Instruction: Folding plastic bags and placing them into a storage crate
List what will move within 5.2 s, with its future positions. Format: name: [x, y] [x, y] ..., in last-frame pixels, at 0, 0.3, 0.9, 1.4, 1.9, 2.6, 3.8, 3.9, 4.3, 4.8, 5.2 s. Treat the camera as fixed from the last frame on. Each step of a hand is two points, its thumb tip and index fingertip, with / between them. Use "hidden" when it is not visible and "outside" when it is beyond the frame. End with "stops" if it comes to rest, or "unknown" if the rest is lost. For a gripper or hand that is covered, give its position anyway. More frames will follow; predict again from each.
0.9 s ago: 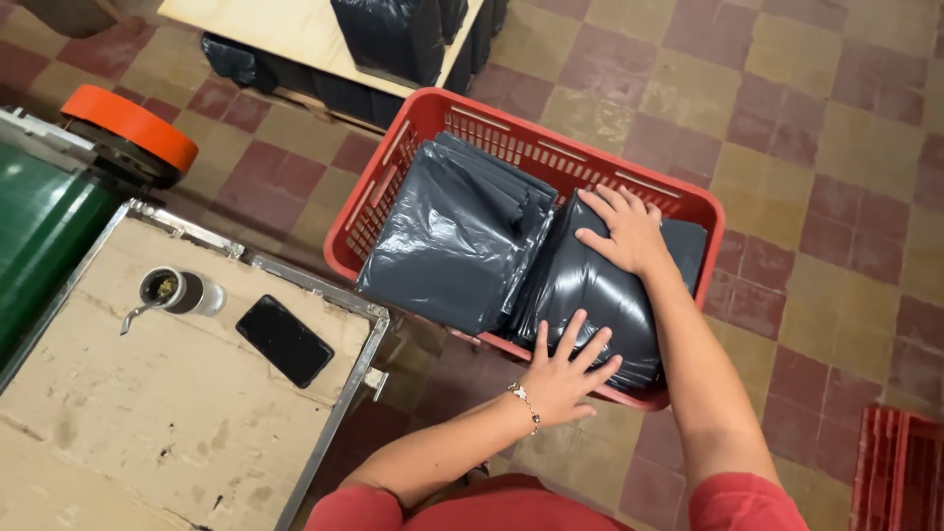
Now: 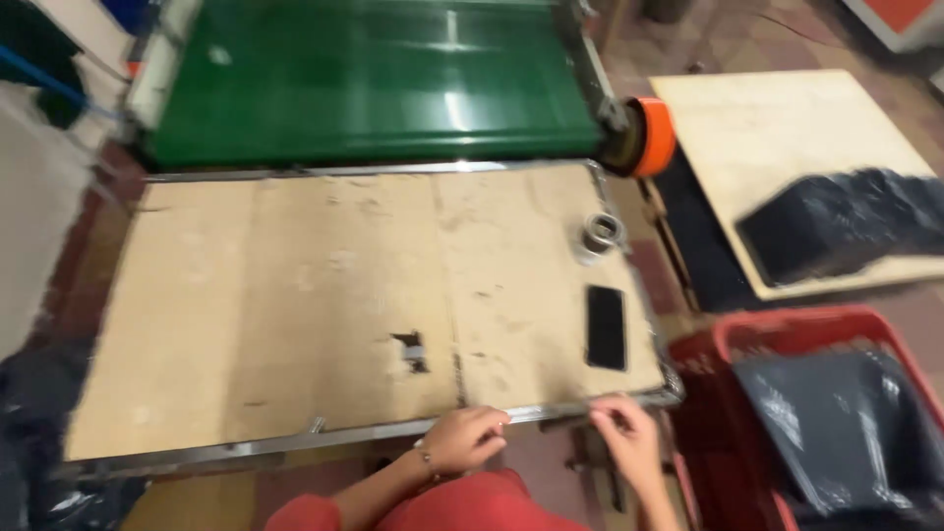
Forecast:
stack of black plastic bags: hidden hidden hidden [274, 10] [268, 102] [242, 265] [158, 312] [214, 290] [281, 281] [279, 267] [271, 267]
stack of black plastic bags: hidden hidden hidden [431, 15] [467, 104] [513, 210] stops
left hand: [503, 444]/[511, 430] [360, 404]/[364, 402] [300, 244]/[298, 246] [276, 186]/[285, 197] [249, 182]/[266, 189] [235, 423]/[244, 428] outside [32, 277]/[37, 261] [168, 250]/[161, 253] [240, 241]/[216, 217] [280, 267]/[281, 260]
right hand: [597, 414]/[598, 414] [452, 309]/[452, 311] [458, 232]/[464, 232] [463, 187]/[464, 192] [461, 169]/[455, 183] [398, 315]/[390, 321] [359, 321]/[359, 315] [359, 263]/[359, 256] [364, 224]/[372, 225] [350, 214]/[371, 196] [330, 193]/[337, 179]

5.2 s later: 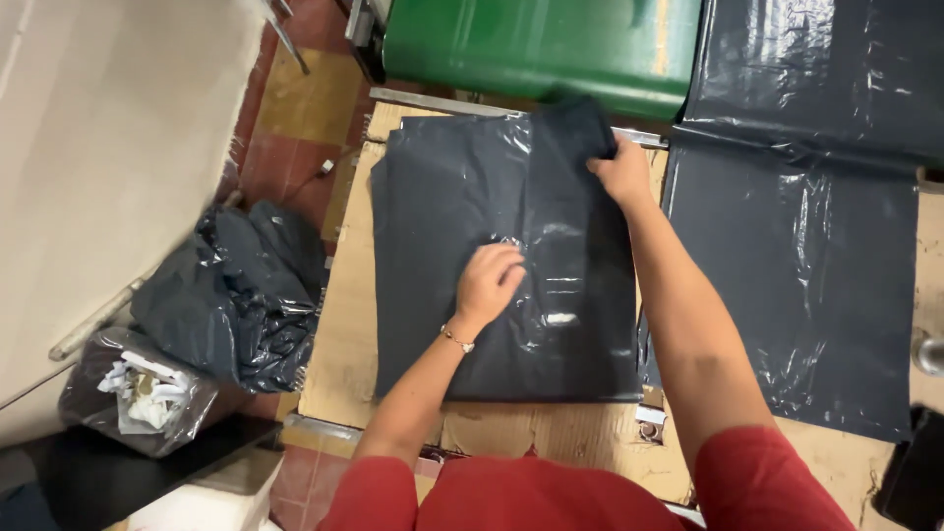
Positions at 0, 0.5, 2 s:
stack of black plastic bags: [506, 258] [515, 346] [535, 372]
left hand: [520, 267]/[523, 257] [400, 259]/[403, 260] [450, 326]/[439, 329]
right hand: [591, 168]/[603, 145] [614, 364]/[615, 364] [559, 419]/[552, 432]

